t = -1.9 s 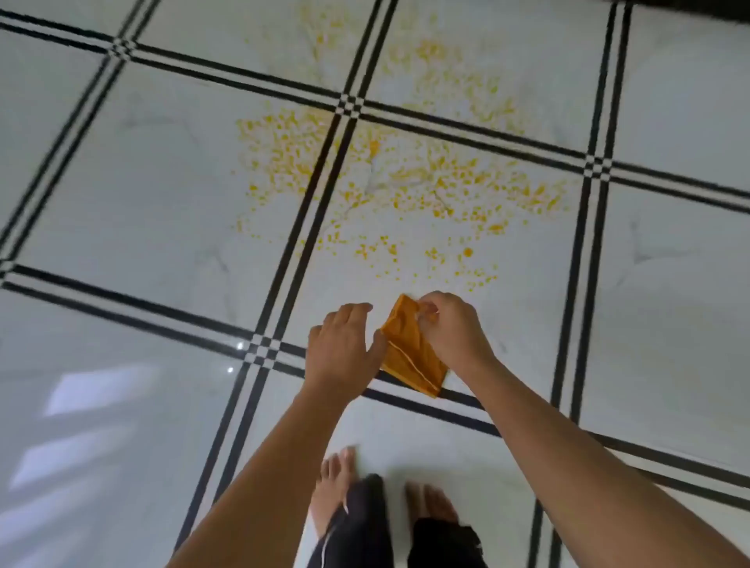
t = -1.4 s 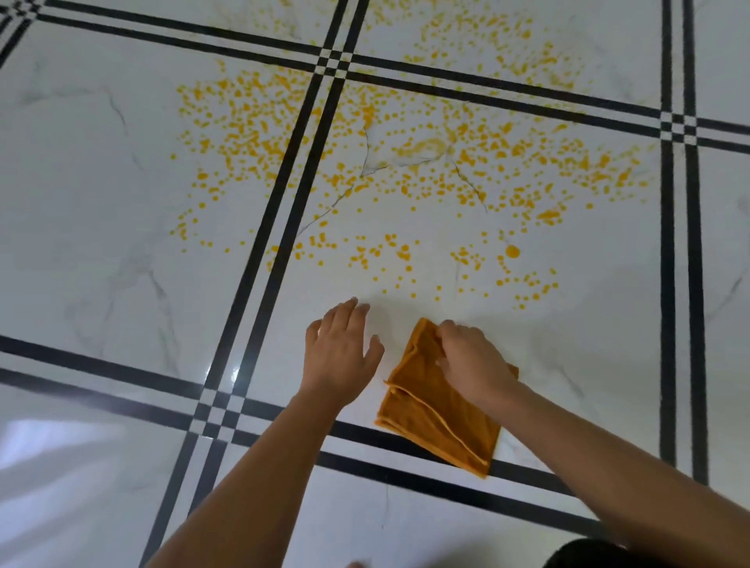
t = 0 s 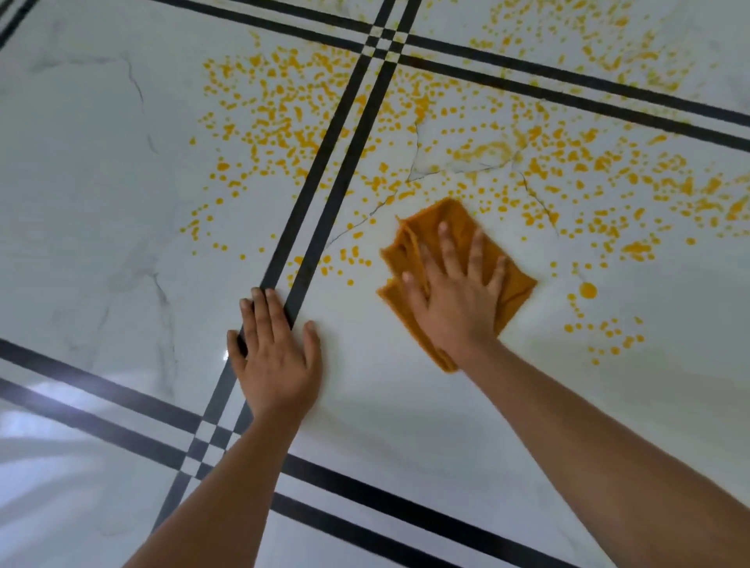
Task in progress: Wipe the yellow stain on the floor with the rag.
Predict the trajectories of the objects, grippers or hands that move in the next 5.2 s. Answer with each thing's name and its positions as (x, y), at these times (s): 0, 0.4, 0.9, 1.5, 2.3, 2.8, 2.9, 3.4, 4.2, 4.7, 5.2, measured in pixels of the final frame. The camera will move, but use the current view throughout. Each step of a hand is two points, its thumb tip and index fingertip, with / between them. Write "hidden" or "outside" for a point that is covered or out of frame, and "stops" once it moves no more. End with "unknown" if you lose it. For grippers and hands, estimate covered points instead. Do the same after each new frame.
orange rag: (455, 283) (394, 294) (407, 255) (428, 287) (542, 324) (675, 300) (644, 309) (642, 218) (716, 230) (749, 172) outside
left hand: (305, 322)/(264, 291) (305, 324)/(266, 292) (304, 323)/(265, 291) (303, 324)/(262, 290) (460, 298)/(435, 263) (515, 302)/(488, 260) (520, 287)/(488, 246) (536, 253)/(486, 216) (612, 231)/(567, 202) (740, 180)/(664, 150) outside
right hand: (404, 278)/(413, 241) (351, 304)/(345, 266) (364, 257)/(367, 220) (385, 285)/(391, 251) (500, 328)/(496, 290) (631, 282)/(648, 255) (596, 294)/(607, 261) (601, 216)/(597, 184) (687, 236)/(661, 206) outside outside

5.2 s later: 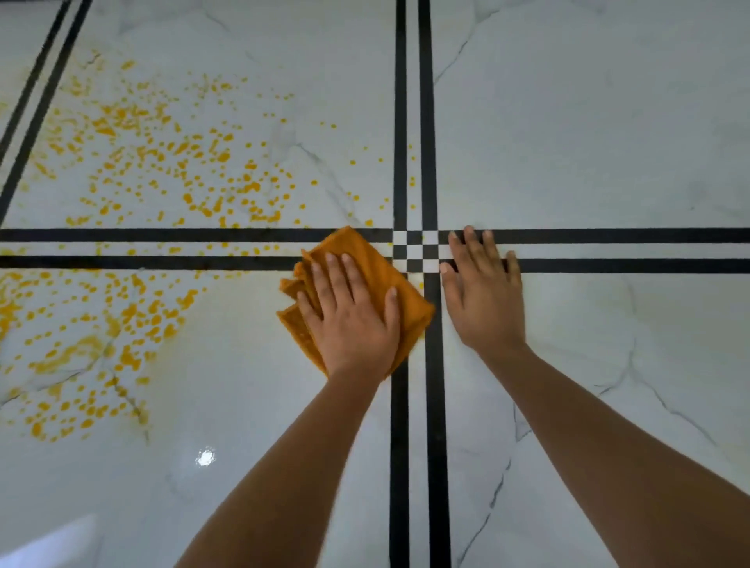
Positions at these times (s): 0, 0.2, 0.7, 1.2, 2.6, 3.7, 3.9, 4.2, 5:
orange rag: (354, 303) (370, 335) (355, 289) (351, 286) (356, 177) (344, 178) (323, 178) (284, 159) (242, 98)
left hand: (392, 285)/(341, 253) (411, 348)/(395, 285) (396, 303)/(384, 246) (399, 270)/(371, 227) (409, 176)/(385, 134) (391, 180)/(360, 138) (377, 173)/(339, 137) (334, 150)/(300, 115) (288, 93)/(259, 60)
right hand: (446, 264)/(456, 231) (448, 265)/(460, 232) (448, 262)/(459, 233) (447, 264)/(458, 232) (450, 179)/(466, 151) (448, 186)/(466, 159) (425, 169)/(442, 140) (358, 115)/(370, 92) (316, 80)/(324, 59)

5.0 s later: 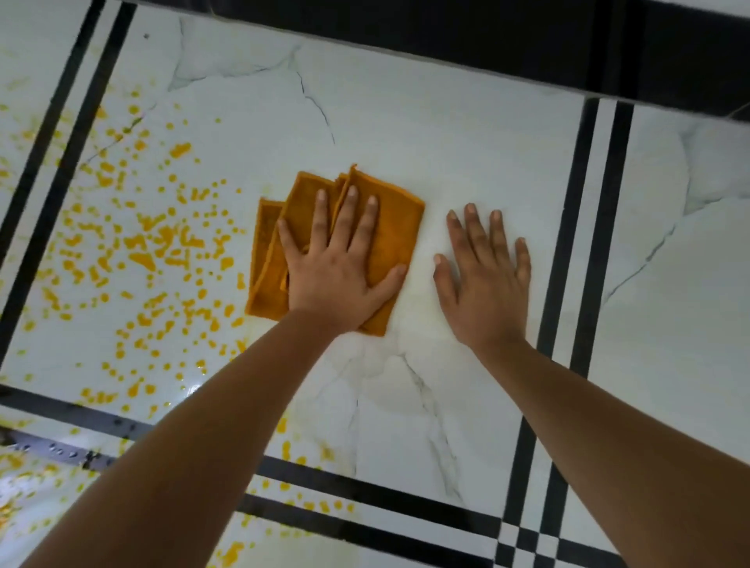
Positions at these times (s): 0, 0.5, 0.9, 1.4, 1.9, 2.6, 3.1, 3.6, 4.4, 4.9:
orange rag: (335, 252) (301, 237) (298, 262) (302, 353) (308, 458) (296, 512) outside outside outside outside
left hand: (401, 261)/(368, 195) (370, 221)/(312, 172) (368, 262)/(318, 206) (366, 371)/(342, 295) (382, 446)/(321, 384) (306, 545)/(263, 486) outside/(138, 565) outside outside outside
right hand: (443, 255)/(458, 212) (444, 256)/(459, 215) (442, 256)/(458, 215) (443, 282)/(461, 233) (470, 488)/(455, 404) (343, 488)/(374, 442) (253, 543)/(281, 497) outside/(172, 532) outside outside

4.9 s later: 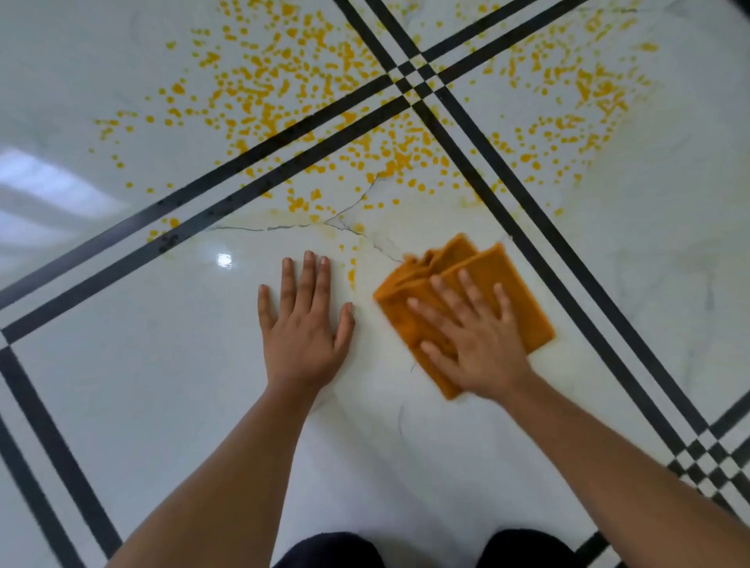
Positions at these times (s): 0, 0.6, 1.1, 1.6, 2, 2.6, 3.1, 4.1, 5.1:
orange rag: (463, 314) (347, 280) (315, 188) (221, 194) (239, 232) (443, 160) (502, 215) (633, 105) (605, 51)
left hand: (345, 303)/(318, 257) (234, 264)/(207, 224) (199, 266)/(163, 231) (122, 282)/(85, 247) (141, 278)/(114, 236) (345, 202)/(320, 155) (423, 186)/(404, 136) (519, 112)/(498, 71) (507, 126)/(488, 87)
right hand: (421, 341)/(412, 294) (305, 319)/(287, 274) (264, 194)/(270, 149) (171, 216)/(161, 177) (205, 265)/(184, 226) (405, 176)/(397, 137) (457, 231)/(452, 193) (587, 113)/(590, 80) (553, 52)/(571, 27)

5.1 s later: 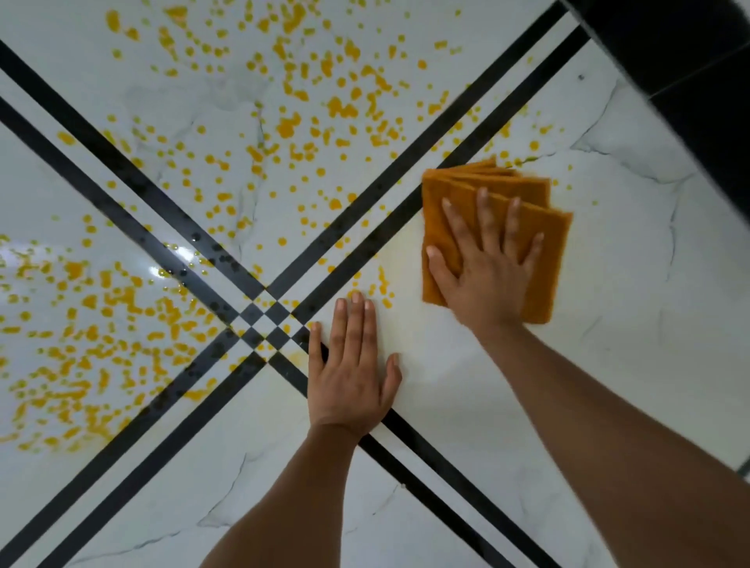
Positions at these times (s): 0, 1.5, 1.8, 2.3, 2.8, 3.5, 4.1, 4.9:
orange rag: (495, 242) (457, 264) (465, 193) (513, 171) (521, 128) (531, 196) (467, 245) (442, 123)
left hand: (389, 352)/(361, 299) (499, 196)/(416, 207) (521, 172)/(505, 117) (578, 168)/(564, 105) (595, 110)/(551, 51) (604, 203)/(587, 128) (533, 244)/(510, 175) (510, 126)/(498, 52)
right hand: (433, 244)/(455, 197) (594, 228)/(602, 189) (599, 227)/(614, 192) (596, 226)/(614, 191) (597, 225)/(613, 191) (602, 247)/(637, 202) (607, 305)/(615, 247) (557, 162)/(568, 125)

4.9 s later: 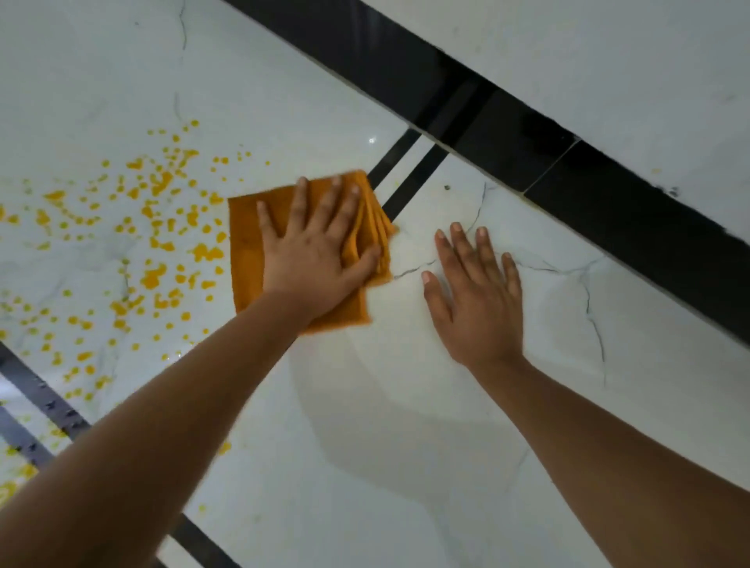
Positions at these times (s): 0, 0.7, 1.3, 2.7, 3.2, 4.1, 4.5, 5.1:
orange rag: (309, 249) (294, 213) (243, 322) hidden hidden hidden hidden hidden
left hand: (378, 243)/(354, 179) (359, 204)/(336, 143) (313, 304)/(276, 245) unknown
right hand: (431, 272)/(444, 230) (430, 273)/(445, 234) (413, 319)/(427, 261) unknown

